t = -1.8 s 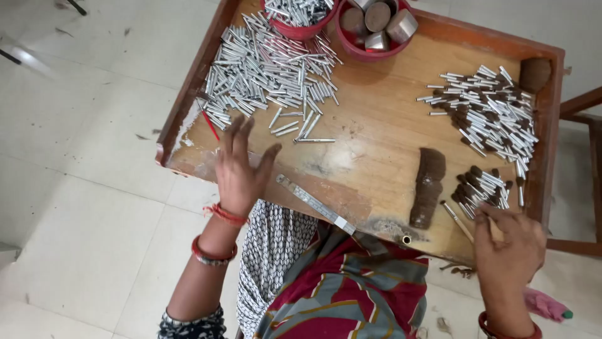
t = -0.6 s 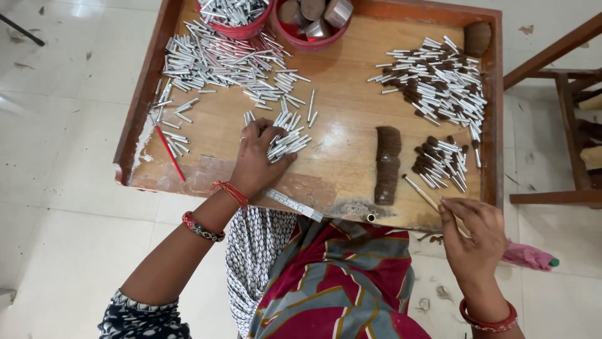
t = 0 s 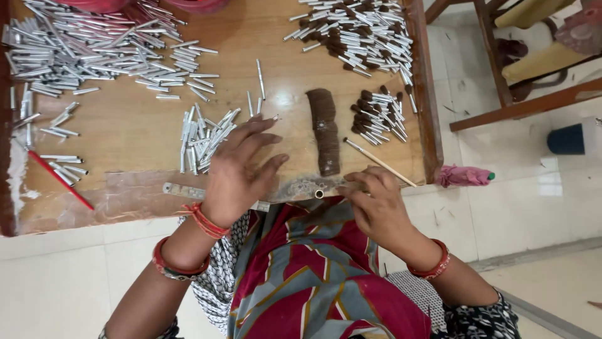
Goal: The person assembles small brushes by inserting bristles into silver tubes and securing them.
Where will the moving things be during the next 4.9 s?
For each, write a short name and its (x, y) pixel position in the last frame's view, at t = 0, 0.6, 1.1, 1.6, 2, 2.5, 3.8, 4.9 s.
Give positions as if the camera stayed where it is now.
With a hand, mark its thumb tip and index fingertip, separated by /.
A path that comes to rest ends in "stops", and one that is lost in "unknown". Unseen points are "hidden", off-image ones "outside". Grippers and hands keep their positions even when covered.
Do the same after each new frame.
small brass mould: (319, 194) (319, 194) (319, 194) (319, 194) (319, 194) (319, 194) (324, 203) (321, 206)
tuft of brown bristles: hidden hidden (333, 187) (335, 195) (333, 193) (325, 214) (327, 200) (321, 206)
left hand: (283, 160)/(276, 140) (328, 177)/(333, 123) (330, 185)/(331, 119) (327, 176)/(332, 117) (304, 179)/(290, 137) (320, 228)/(319, 212) (320, 209)/(322, 194) (315, 215)/(295, 166)
right hand: (357, 201)/(342, 187) (359, 200)/(341, 189) (341, 199)/(337, 191) (346, 206)/(340, 200) (348, 208)/(337, 194) (340, 222)/(337, 212) (338, 206)/(335, 198) (326, 226)/(324, 198)

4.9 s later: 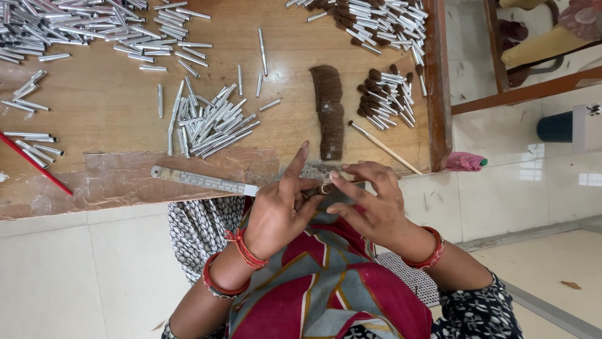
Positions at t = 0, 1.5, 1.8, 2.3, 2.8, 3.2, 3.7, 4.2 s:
tuft of brown bristles: (325, 188) (325, 182) (326, 181) (325, 178) (326, 178) (328, 201) (325, 206) (324, 210)
left hand: (318, 197)/(300, 145) (328, 193)/(316, 175) (326, 191)/(319, 177) (318, 188)/(315, 177) (324, 194)/(317, 177) (322, 209)/(332, 206) (322, 212)/(327, 213) (323, 216)/(323, 216)
right hand: (329, 208)/(330, 180) (332, 192)/(324, 174) (332, 191)/(326, 172) (329, 191)/(324, 167) (332, 181)/(329, 174) (341, 208)/(337, 200) (340, 214)/(334, 206) (335, 227)/(328, 199)

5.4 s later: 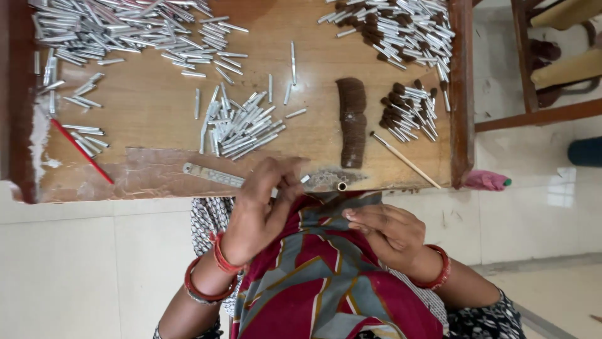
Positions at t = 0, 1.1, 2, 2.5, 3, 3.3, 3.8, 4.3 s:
thin wooden stick: (405, 160) (405, 160) (405, 160) (405, 160) (405, 160) (405, 160) (403, 158) (357, 201)
silver tube: (301, 180) (333, 214) (334, 215) (339, 218) (335, 211) (337, 212) (315, 185) (317, 184)
left hand: (296, 190)/(300, 164) (328, 209)/(323, 205) (328, 216)/(322, 206) (330, 217)/(329, 210) (325, 214)/(321, 209) (330, 215)/(325, 208) (315, 187)/(316, 181) (316, 187)/(317, 179)
right hand: (359, 222)/(353, 214) (354, 224)/(346, 211) (353, 236)/(356, 205) (356, 232)/(351, 216) (341, 236)/(346, 207) (345, 226)/(348, 203) (399, 165)/(401, 152) (366, 211)/(359, 200)

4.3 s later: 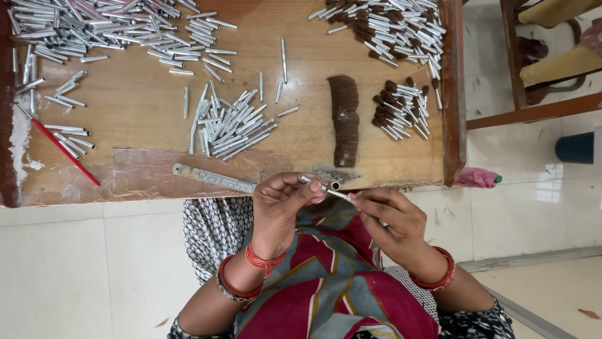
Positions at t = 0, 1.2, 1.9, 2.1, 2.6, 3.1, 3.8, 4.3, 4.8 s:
thin wooden stick: (354, 200) (406, 157) stops
silver tube: (313, 183) (334, 196) (339, 198) (337, 197) (304, 205) (291, 199) (384, 139) hidden hidden
left hand: (312, 186)/(312, 178) (336, 204)/(331, 196) (336, 205)/(337, 197) (334, 211)/(325, 198) (276, 208)/(272, 199) (258, 203)/(259, 188) (286, 191)/(285, 179) (348, 165)/(353, 158) (347, 165)/(348, 155)
right hand: (363, 210)/(355, 199) (339, 201)/(341, 189) (346, 197)/(348, 193) (341, 207)/(344, 195) (316, 215)/(304, 201) (301, 210)/(288, 198) (395, 147)/(393, 137) (379, 191)/(359, 176) (362, 185)/(356, 174)

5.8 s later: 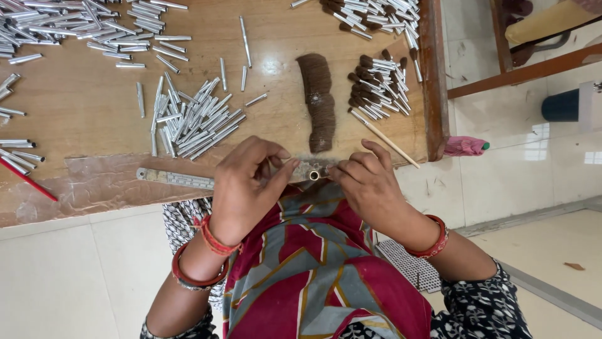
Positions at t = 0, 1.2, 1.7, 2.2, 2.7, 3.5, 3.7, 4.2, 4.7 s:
tuft of brown bristles: (327, 171) (318, 205) (327, 177) (318, 175) (313, 185) (319, 179) stops
left hand: (292, 165)/(283, 157) (320, 213)/(320, 212) (315, 185)/(313, 171) (310, 189)/(313, 174) (308, 194)/(291, 147) (297, 196)/(287, 174) (307, 196)/(296, 177) (317, 193)/(303, 174) (313, 186)/(306, 174)
right hand: (341, 181)/(331, 170) (326, 217)/(323, 206) (334, 182)/(331, 173) (328, 187)/(322, 171) (321, 201)/(319, 177) (322, 182)/(316, 166) (324, 185)/(316, 167) (329, 184)/(316, 166) (323, 184)/(314, 165)

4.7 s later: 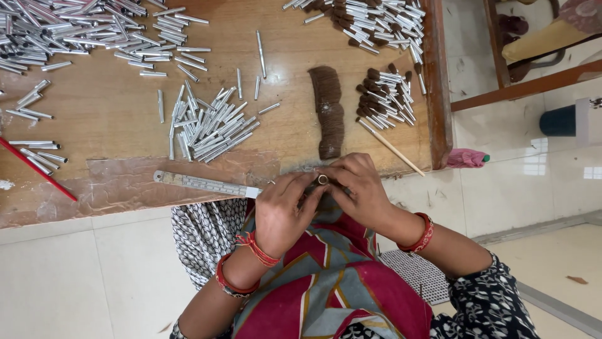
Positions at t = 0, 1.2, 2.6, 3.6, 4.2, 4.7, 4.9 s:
tuft of brown bristles: (323, 179) (330, 203) (325, 215) (335, 206) (332, 211) (328, 203) (330, 205)
left hand: (320, 188)/(314, 177) (323, 211)/(331, 205) (318, 224)/(327, 221) (313, 201)/(316, 196) (316, 206)/(315, 205) (311, 201)/(305, 198) (312, 204)/(308, 200)
right hand: (329, 188)/(321, 169) (343, 208)/(340, 200) (338, 225)/(331, 213) (349, 210)/(346, 202) (341, 217)/(339, 208) (340, 209)/(331, 194) (339, 212)/(332, 196)

